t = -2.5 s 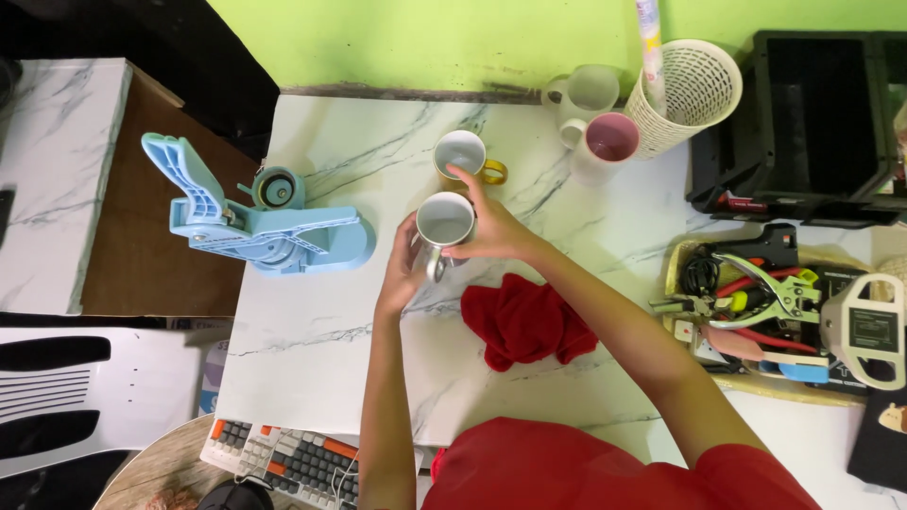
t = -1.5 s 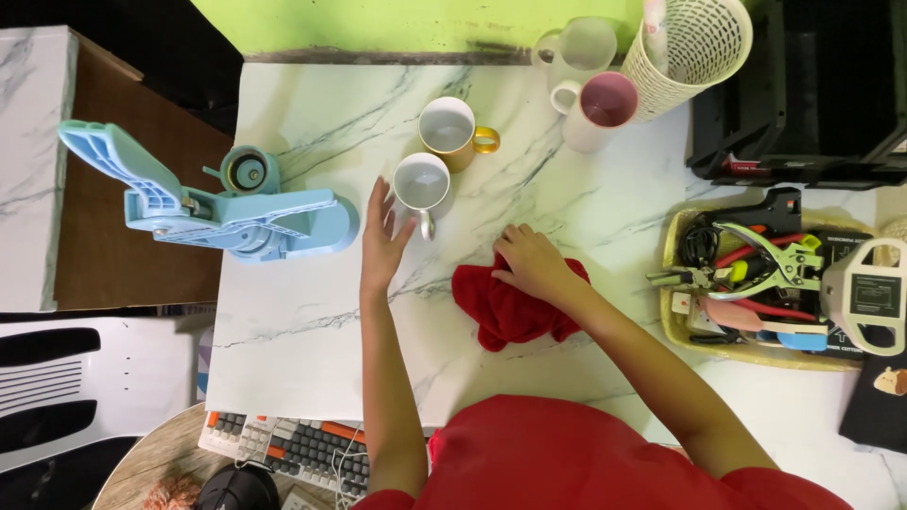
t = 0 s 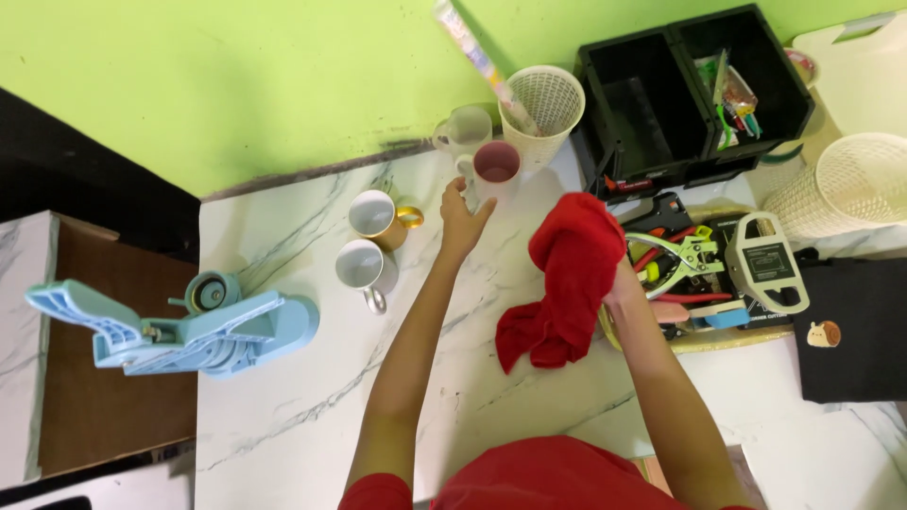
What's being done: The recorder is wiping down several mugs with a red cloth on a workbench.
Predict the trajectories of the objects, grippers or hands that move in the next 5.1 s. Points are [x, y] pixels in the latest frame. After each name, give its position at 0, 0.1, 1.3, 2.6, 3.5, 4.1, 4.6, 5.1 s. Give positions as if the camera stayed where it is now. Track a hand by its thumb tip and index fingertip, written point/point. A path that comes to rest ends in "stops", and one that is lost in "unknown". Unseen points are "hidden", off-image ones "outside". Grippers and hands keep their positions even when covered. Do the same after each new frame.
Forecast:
red cloth: [570, 276] [564, 269] [539, 305] [554, 317] [523, 377] [523, 373] [515, 359] [510, 390]
white mug with pink interior: [495, 170] [493, 172] [499, 277] [485, 342] [495, 327] [496, 325] [504, 314] [477, 326]
left hand: [492, 203]/[464, 182] [510, 196]/[466, 168] [461, 262]/[482, 244] [508, 369]/[469, 303] [504, 340]/[517, 306] [506, 354]/[514, 295] [495, 317]/[517, 284] [470, 280]/[483, 276]
right hand: [591, 230]/[575, 215] [586, 230]/[578, 211] [532, 236]/[522, 221] [560, 322]/[560, 297] [503, 357]/[491, 354] [519, 359]/[498, 352] [506, 355]/[489, 335] [502, 372]/[499, 366]

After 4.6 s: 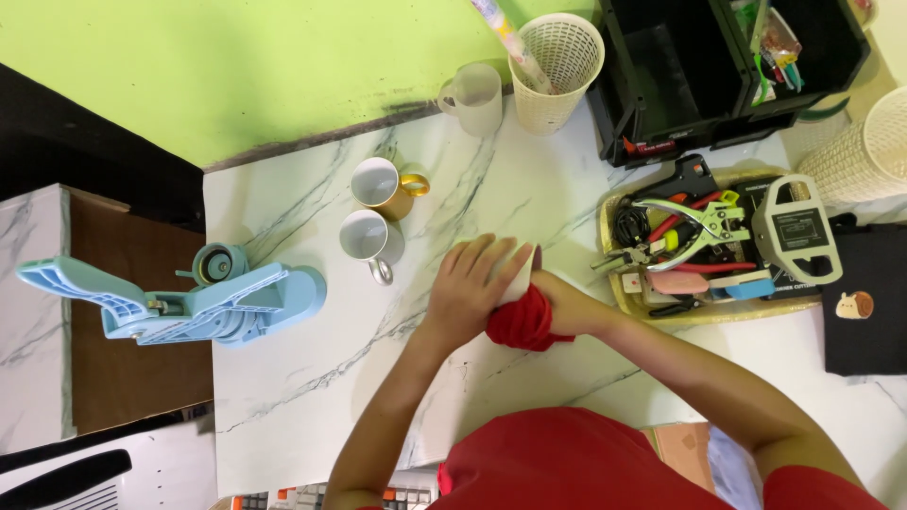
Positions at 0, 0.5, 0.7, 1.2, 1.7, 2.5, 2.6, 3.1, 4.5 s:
red cloth: [522, 322] [517, 352] [516, 346] [509, 333] [534, 307] [503, 320] [507, 319] [488, 312] [511, 324]
white mug with pink interior: [510, 275] [483, 287] [483, 288] [476, 260] [444, 247] [470, 250] stops
left hand: [501, 278]/[524, 243] [474, 240]/[489, 235] [489, 238]/[486, 226] [451, 216]/[447, 207] [410, 204]/[411, 203] [437, 214]/[431, 213] [432, 215]/[428, 212] [432, 203]/[428, 199] [436, 211]/[429, 203]
right hand: [513, 317]/[495, 296] [509, 334]/[505, 328] [508, 324]/[503, 318] [487, 302]/[470, 288] [552, 300]/[561, 251] [474, 268]/[454, 247] [470, 267]/[453, 249] [462, 281]/[460, 269] [487, 274]/[480, 263]

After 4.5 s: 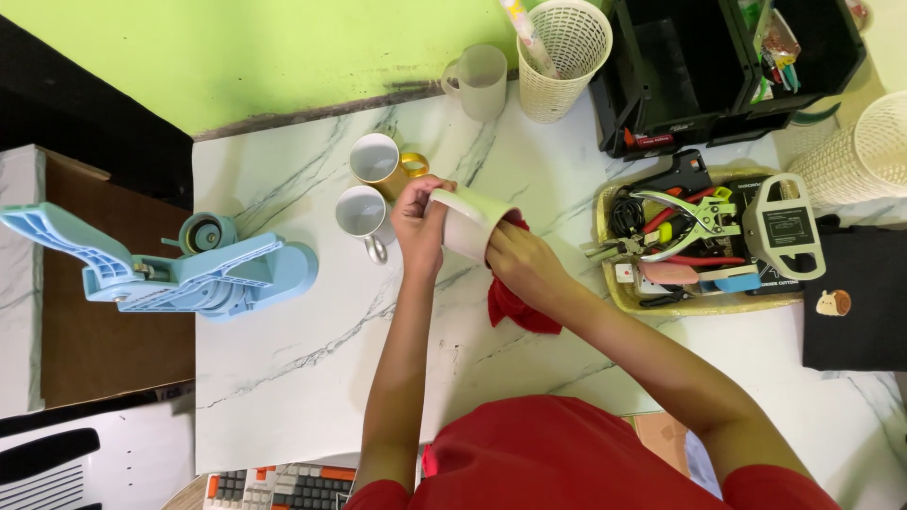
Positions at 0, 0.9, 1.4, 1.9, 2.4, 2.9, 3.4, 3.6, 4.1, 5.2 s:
red cloth: [517, 307] [528, 311] [523, 311] [521, 302] [513, 298] [522, 287] [511, 312] [499, 309] [506, 305] [522, 305]
white mug with pink interior: [478, 227] [476, 231] [485, 233] [475, 236] [473, 232] [462, 243] [481, 238] [478, 241] [472, 232] [428, 254]
left hand: [447, 191]/[440, 183] [448, 194]/[445, 184] [461, 199]/[459, 190] [451, 204]/[448, 195] [441, 194]/[437, 185] [426, 191]/[428, 192] [455, 207]/[448, 199] [451, 205]/[444, 198] [446, 208]/[442, 199] [381, 205]/[388, 209]
right hand: [496, 257]/[490, 245] [497, 275]/[481, 256] [507, 262]/[504, 253] [475, 263]/[465, 251] [516, 279]/[499, 267] [548, 269]/[523, 245] [486, 284]/[480, 277] [474, 278]/[469, 268] [472, 284]/[464, 275] [525, 279]/[494, 277]

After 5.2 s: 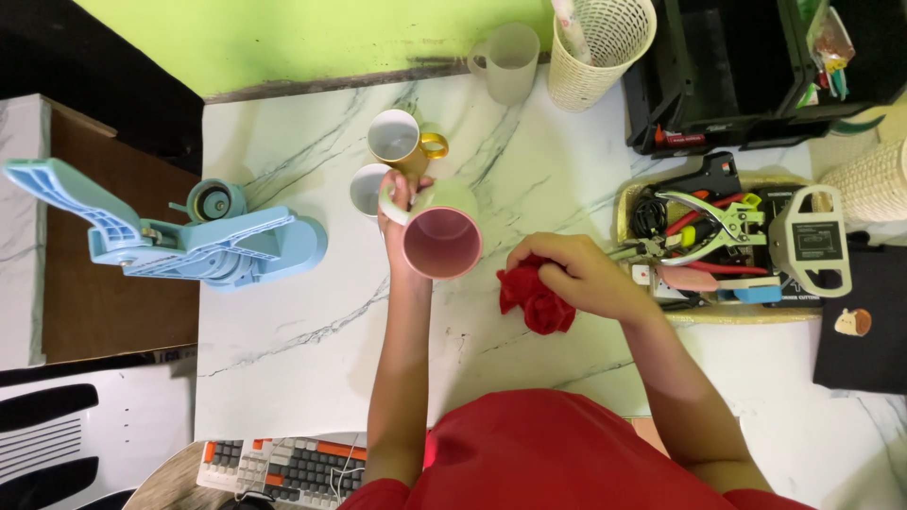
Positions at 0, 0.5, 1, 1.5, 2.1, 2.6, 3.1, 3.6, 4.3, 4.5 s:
red cloth: [537, 295] [527, 293] [527, 293] [527, 293] [484, 269] [524, 233] [541, 228] [555, 177] [556, 166] [552, 148]
white mug with pink interior: [442, 234] [400, 278] [376, 276] [376, 266] [374, 258] stops
frosted glass mug: [510, 62] [510, 62] [510, 62] [510, 62] [510, 62] [510, 62] [510, 62] [510, 62] [504, 68] [500, 97]
left hand: [400, 179]/[406, 184] [344, 266]/[346, 259] [335, 273]/[328, 261] [338, 265]/[332, 251] [386, 235]/[382, 215] [492, 187]/[486, 189] [533, 185]/[533, 117] [521, 103]/[526, 93] [524, 76]/[497, 66] [500, 103]/[503, 88]
right hand: [548, 269]/[515, 264] [408, 326]/[405, 245] [379, 309]/[379, 255] [381, 304]/[389, 237] [446, 215]/[443, 186] [556, 167]/[563, 156] [541, 205]/[548, 153] [582, 101]/[577, 90] [579, 95]/[602, 72] [524, 119]/[516, 92]

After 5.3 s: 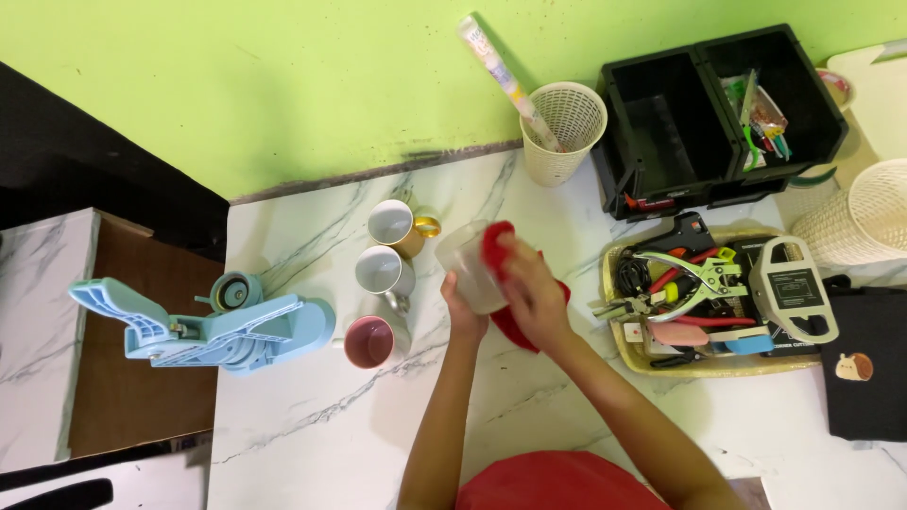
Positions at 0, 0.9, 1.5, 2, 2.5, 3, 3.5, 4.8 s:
red cloth: [513, 300] [519, 342] [517, 348] [490, 377] [512, 339] [535, 336] [552, 358] [516, 454]
frosted glass mug: [473, 266] [484, 306] [476, 306] [459, 284] [467, 290] [478, 310] [498, 315] [537, 395]
left hand: [450, 270]/[479, 249] [474, 324]/[465, 269] [436, 314]/[469, 279] [446, 297]/[428, 261] [483, 321]/[440, 268] [489, 346]/[461, 292] [496, 338]/[523, 313] [529, 466]/[500, 305]
right hand: [508, 280]/[506, 259] [517, 274]/[514, 246] [518, 292]/[503, 267] [492, 331]/[474, 312] [516, 317]/[508, 290] [550, 345]/[537, 335] [510, 339]/[498, 335] [506, 419]/[495, 350]

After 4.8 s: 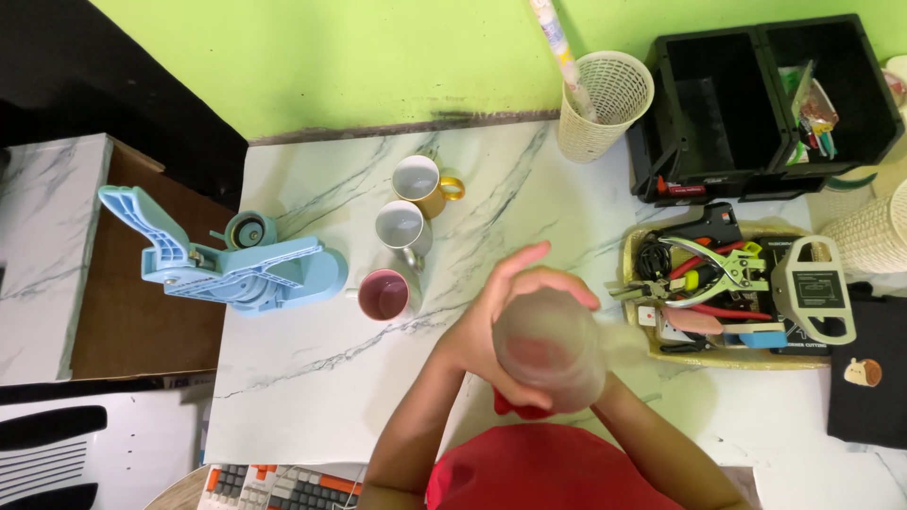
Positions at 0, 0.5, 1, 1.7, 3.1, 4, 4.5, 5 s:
red cloth: [524, 402] [524, 380] [522, 380] [523, 341] [538, 300] [509, 362] stops
frosted glass mug: [550, 348] [584, 313] [559, 334] [549, 291] [493, 225] [522, 293] [529, 291] [521, 291]
left hand: [547, 398]/[532, 240] [549, 385]/[510, 226] [520, 356]/[545, 218] [563, 298]/[524, 207] [450, 209]/[487, 194] [484, 297]/[507, 238] [493, 289]/[518, 239] [491, 290]/[505, 243]
right hand: [520, 364]/[516, 295] [547, 347]/[550, 278] [532, 325]/[519, 295] [537, 320]/[535, 276] [544, 271]/[537, 244] [542, 293]/[504, 286] [551, 287]/[516, 261] [517, 301]/[509, 267]

